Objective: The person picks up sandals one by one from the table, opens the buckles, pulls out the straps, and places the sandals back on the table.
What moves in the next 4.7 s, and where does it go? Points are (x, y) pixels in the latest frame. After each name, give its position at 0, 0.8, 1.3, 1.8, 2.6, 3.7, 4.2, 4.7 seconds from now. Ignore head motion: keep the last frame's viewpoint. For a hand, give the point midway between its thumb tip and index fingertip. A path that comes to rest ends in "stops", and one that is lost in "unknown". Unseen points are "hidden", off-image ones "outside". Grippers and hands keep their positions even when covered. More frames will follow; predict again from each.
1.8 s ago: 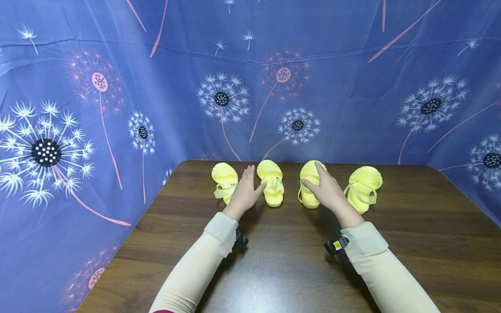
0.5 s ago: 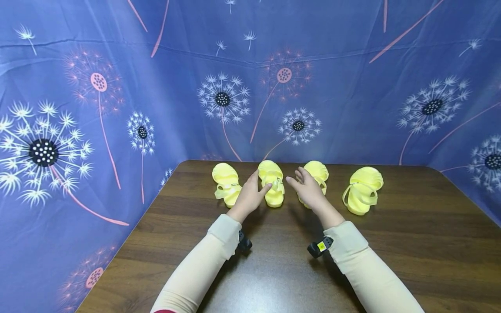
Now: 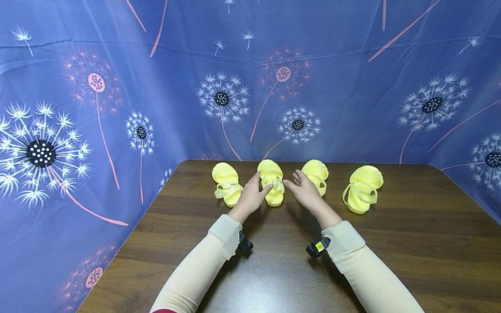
left hand: (270, 178) (268, 181) (269, 185) (271, 186) (272, 187) (272, 190) stops
right hand: (296, 174) (292, 177) (291, 182) (290, 186) (286, 188) (286, 192) stops

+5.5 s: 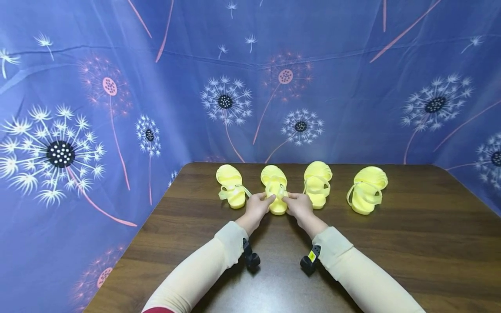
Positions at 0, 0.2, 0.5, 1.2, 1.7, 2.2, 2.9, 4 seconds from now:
yellow sandal with buckle strap: (275, 190) (275, 190) (275, 190) (275, 193) (275, 194) (275, 195) (275, 196) (274, 200)
left hand: (275, 195) (275, 196) (275, 197) (275, 199) (275, 201) (275, 202) (275, 204) (275, 207)
right hand: (289, 197) (290, 198) (290, 199) (290, 201) (291, 203) (290, 205) (290, 207) (289, 210)

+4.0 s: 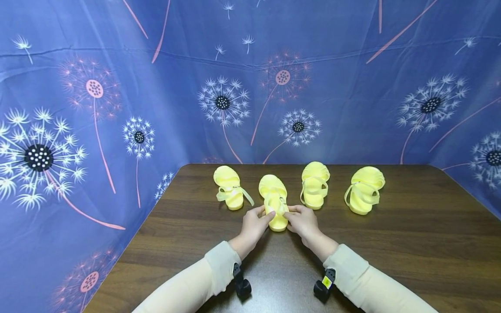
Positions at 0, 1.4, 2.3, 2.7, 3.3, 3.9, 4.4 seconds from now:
left hand: (275, 210) (276, 217) (274, 217) (272, 216) (279, 200) (291, 201) (293, 207)

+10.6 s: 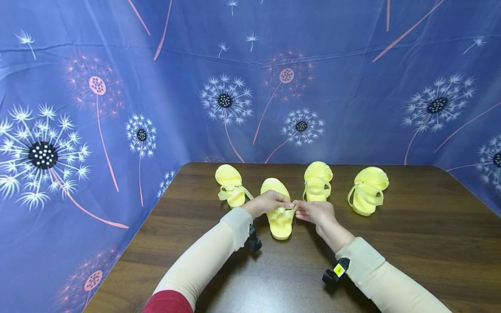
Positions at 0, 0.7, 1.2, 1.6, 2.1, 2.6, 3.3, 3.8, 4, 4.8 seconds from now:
left hand: (298, 208) (299, 209) (298, 208) (296, 208) (294, 204) (292, 205) (290, 207) (289, 205) (290, 205) (295, 206)
right hand: (302, 205) (306, 204) (300, 208) (297, 208) (292, 208) (291, 209) (292, 211) stops

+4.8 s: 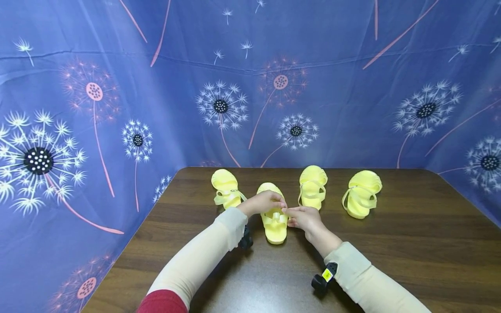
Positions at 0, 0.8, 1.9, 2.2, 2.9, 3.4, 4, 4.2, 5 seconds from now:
left hand: (290, 209) (290, 209) (289, 208) (291, 210) (289, 208) (290, 207) (284, 198) (281, 197) (268, 206)

